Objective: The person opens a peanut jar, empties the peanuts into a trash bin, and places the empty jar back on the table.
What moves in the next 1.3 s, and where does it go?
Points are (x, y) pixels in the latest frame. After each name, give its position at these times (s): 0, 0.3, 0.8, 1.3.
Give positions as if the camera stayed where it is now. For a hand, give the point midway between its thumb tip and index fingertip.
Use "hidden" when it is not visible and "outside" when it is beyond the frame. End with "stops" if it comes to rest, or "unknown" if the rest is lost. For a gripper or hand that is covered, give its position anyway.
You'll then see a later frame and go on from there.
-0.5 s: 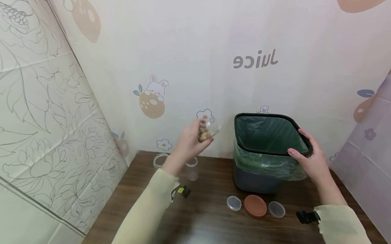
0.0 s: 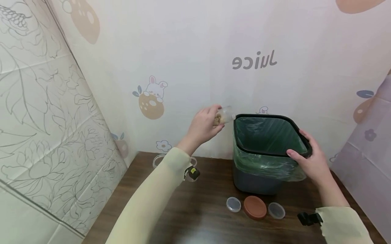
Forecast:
small clear plastic jar: (222, 117) (229, 116) (236, 117) hidden
left hand: (229, 117) (235, 116) (241, 117) unknown

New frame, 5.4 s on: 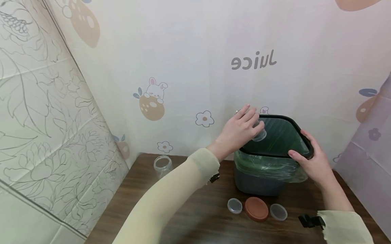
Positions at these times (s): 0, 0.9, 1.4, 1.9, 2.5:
small clear plastic jar: (258, 131) (218, 134) (217, 167) (215, 169) hidden
left hand: (263, 123) (228, 136) (224, 167) (223, 170) unknown

